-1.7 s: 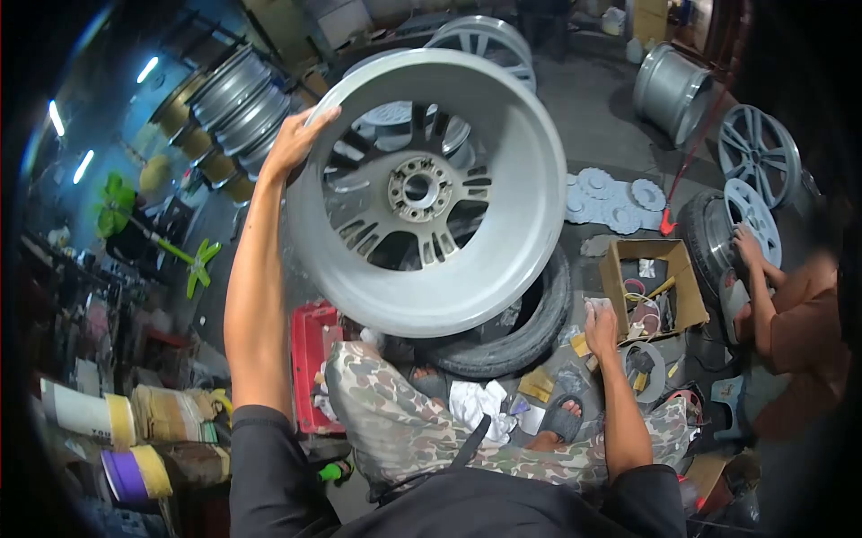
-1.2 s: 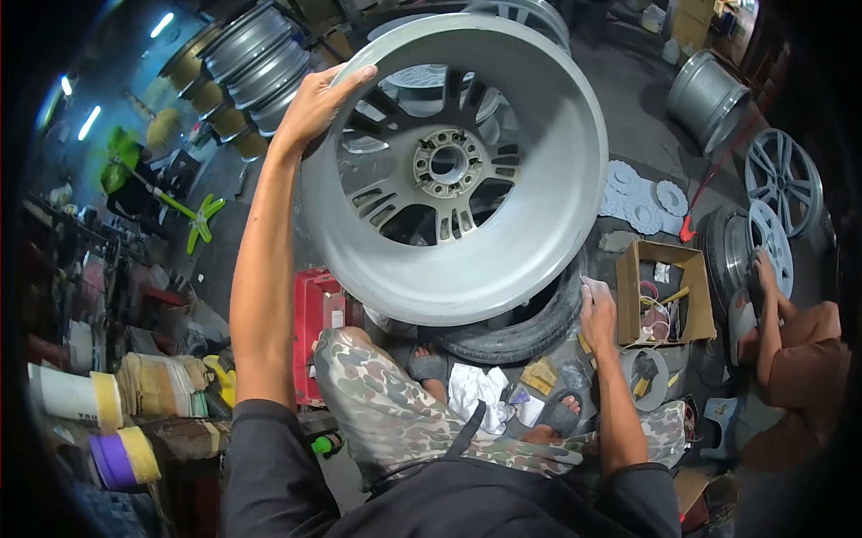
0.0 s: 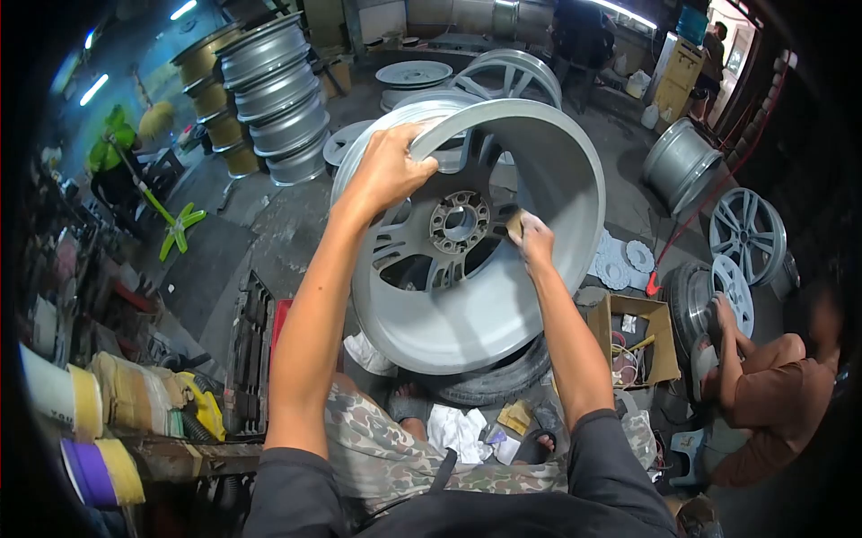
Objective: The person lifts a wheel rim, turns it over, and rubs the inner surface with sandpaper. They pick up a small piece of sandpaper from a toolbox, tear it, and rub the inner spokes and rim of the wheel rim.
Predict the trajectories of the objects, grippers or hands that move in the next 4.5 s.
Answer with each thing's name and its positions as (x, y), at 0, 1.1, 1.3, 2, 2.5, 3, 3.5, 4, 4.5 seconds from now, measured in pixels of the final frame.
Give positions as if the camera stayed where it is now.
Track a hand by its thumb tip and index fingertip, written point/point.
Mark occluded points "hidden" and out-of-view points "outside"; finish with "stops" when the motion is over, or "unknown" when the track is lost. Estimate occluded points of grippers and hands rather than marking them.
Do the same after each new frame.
large silver alloy wheel rim: (469, 234) (469, 211) (485, 212) (477, 208) (459, 206) (458, 204) (460, 208) (462, 211) (459, 217)
yellow sanding sponge block: (516, 225) (478, 264) (488, 214) (512, 207) (464, 195) (485, 185) (461, 266) (445, 255) (447, 303)
right hand: (529, 213)/(518, 213) (481, 257)/(477, 261) (483, 222)/(483, 209) (510, 203)/(510, 206) (460, 209)/(455, 194) (475, 202)/(471, 194) (460, 258)/(460, 258) (450, 255)/(447, 256) (453, 304)/(451, 302)

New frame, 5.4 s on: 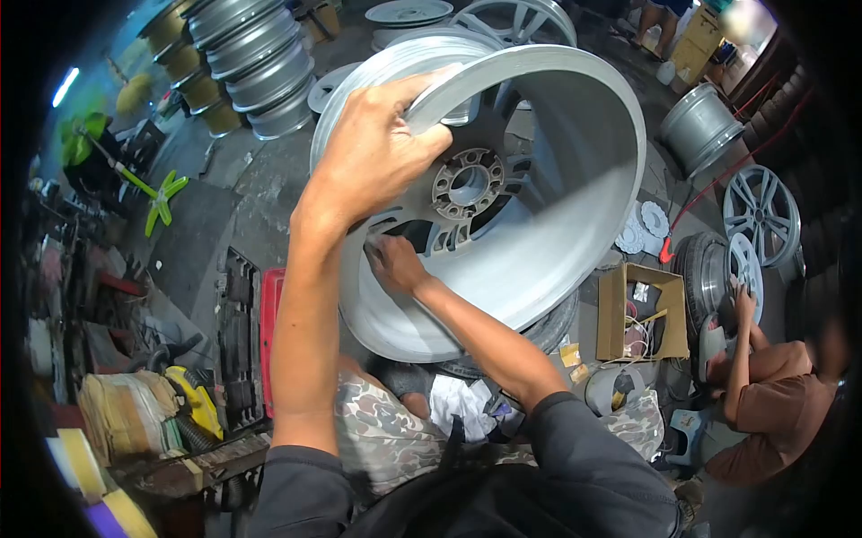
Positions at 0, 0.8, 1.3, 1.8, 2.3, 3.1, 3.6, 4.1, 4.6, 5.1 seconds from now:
large silver alloy wheel rim: (478, 199) (480, 195) (480, 192) (481, 189) (469, 184) (468, 190) (484, 226) (512, 259) (508, 256) (505, 248)
yellow sanding sponge block: (376, 246) (492, 239) (536, 197) (526, 210) hidden hidden (583, 336) (497, 412) (503, 405) (503, 405)
left hand: (437, 126)/(454, 75) (438, 126)/(452, 82) (433, 118)/(447, 75) (430, 113)/(447, 68) (421, 95)/(446, 65) (416, 113)/(428, 108) (467, 179)/(499, 160) (557, 274)/(605, 232) (444, 384)/(444, 365) (504, 412)/(500, 397)
right hand: (371, 253)/(369, 250) (488, 253)/(488, 253) (529, 221)/(530, 220) (524, 223)/(524, 221) (450, 278)/(440, 271) (476, 273)/(475, 255) (587, 336)/(591, 335) (488, 410)/(495, 401) (525, 400)/(529, 397) (526, 389)/(542, 386)

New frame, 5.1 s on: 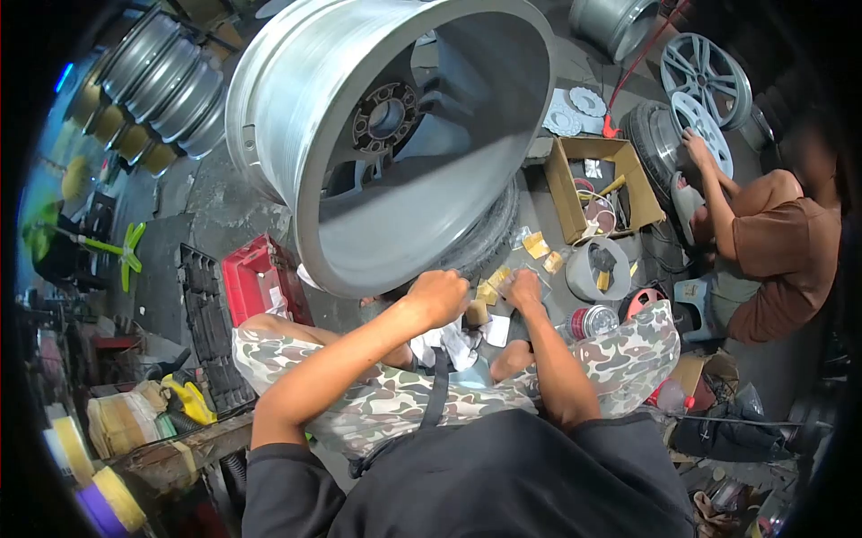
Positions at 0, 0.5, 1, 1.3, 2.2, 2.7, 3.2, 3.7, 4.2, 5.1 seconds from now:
large silver alloy wheel rim: (392, 132) (392, 132) (392, 132) (392, 132) (392, 132) (392, 132) (392, 132) (392, 132) (392, 132) (366, 118)
small gray sandpaper piece: (506, 282) (478, 253) (465, 252) (464, 246) (466, 242) (466, 239) (464, 242) (461, 245) (461, 248) (441, 209)
left hand: (463, 305)/(454, 292) (464, 269)/(466, 249) (466, 265)/(454, 249) (464, 253)/(447, 234) (461, 237)/(460, 235) (463, 237)/(459, 240) (460, 235)/(455, 239) (459, 237)/(457, 239) (460, 250)/(455, 243) (336, 103)/(323, 54)
right hand: (496, 290)/(513, 283) (493, 248)/(490, 244) (481, 251)/(479, 249) (479, 252)/(485, 260) (474, 243)/(476, 241) (474, 243)/(475, 229) (464, 253)/(468, 244) (465, 256)/(469, 245) (465, 259)/(463, 251) (443, 216)/(434, 207)

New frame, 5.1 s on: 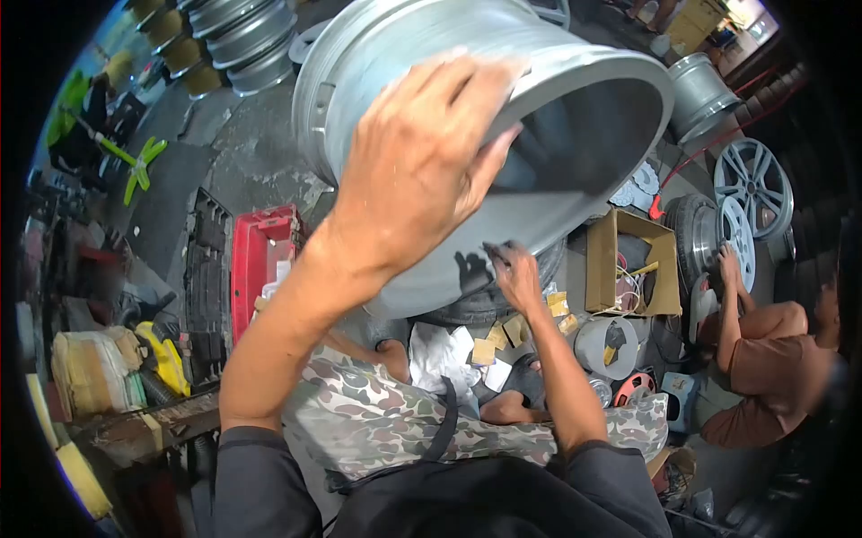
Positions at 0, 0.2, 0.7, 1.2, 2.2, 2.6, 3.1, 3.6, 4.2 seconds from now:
large silver alloy wheel rim: (478, 141) (476, 143) (449, 124) (448, 117) (437, 113) (436, 110) (439, 112) (440, 111) (442, 104)
small gray sandpaper piece: (497, 252) (499, 211) (484, 171) (458, 185) (480, 170) (476, 176) (477, 171) (467, 175) (467, 184)
left hand: (496, 131)/(515, 66) (462, 77)/(467, 35) (410, 12)/outside (407, 1)/outside outside outside outside outside (382, 2)/outside
right hand: (498, 259)/(491, 246) (499, 220)/(494, 207) (480, 180)/(480, 178) (461, 194)/(461, 192) (475, 177)/(480, 176) (467, 188)/(473, 187) (469, 179)/(476, 184) (462, 187)/(465, 190) (459, 195)/(463, 194)

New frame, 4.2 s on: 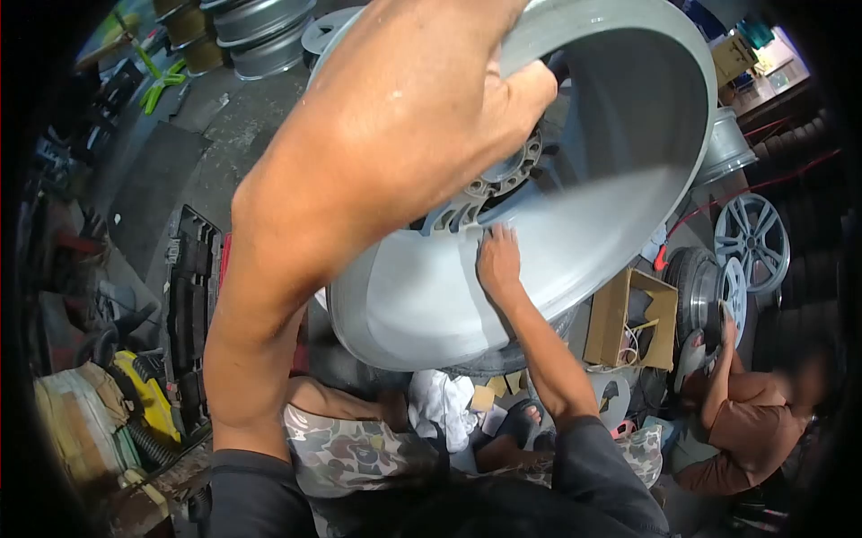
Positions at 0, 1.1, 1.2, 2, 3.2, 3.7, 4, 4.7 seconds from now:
small gray sandpaper piece: (492, 231) (490, 234) (507, 222) (504, 225) hidden (533, 212) (491, 231) (570, 279)
left hand: (568, 64)/(587, 2) (608, 69)/(637, 8) (605, 54)/(621, 6) unknown
right hand: (482, 243)/(485, 241) (487, 241)/(491, 233) (494, 235)/(497, 226) (497, 233)/(500, 228) (494, 232)/(497, 228) (524, 221)/(525, 217) (486, 243)/(487, 235) (562, 294)/(566, 283)

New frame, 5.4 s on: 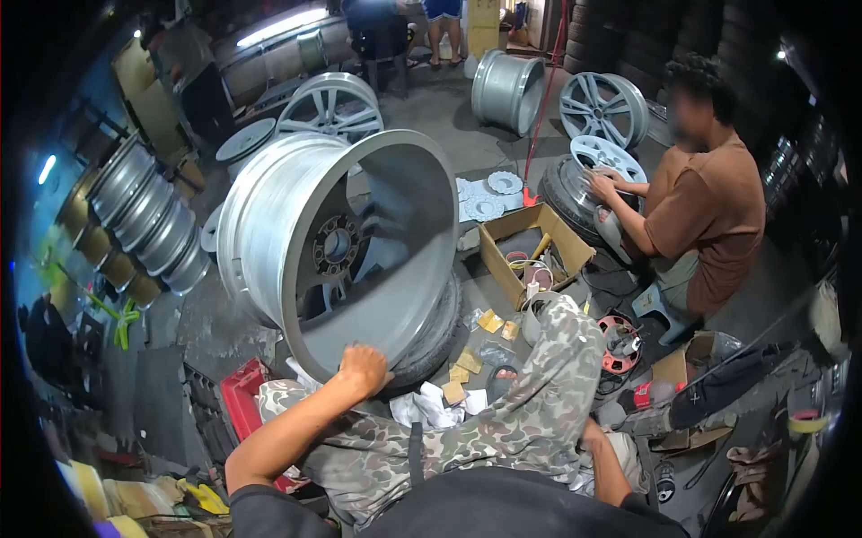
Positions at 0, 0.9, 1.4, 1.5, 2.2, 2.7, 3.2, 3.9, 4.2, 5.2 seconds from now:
small gray sandpaper piece: hidden hidden (586, 383) (586, 382) (588, 371) (589, 364) hidden hidden hidden hidden
left hand: (393, 378)/(373, 366) (445, 336)/(426, 323) (585, 383)/(577, 366) (580, 395)/(573, 377) (554, 437)/(554, 425) (588, 406)/(589, 398) (252, 394)/(259, 394) (360, 533)/(355, 521) unknown
right hand: (565, 423)/(559, 415) (562, 453)/(554, 452) (565, 439)/(556, 436) (559, 445)/(550, 442) (546, 457)/(545, 451) (548, 451)/(549, 442) (549, 439)/(545, 430) (551, 428)/(549, 425) unknown

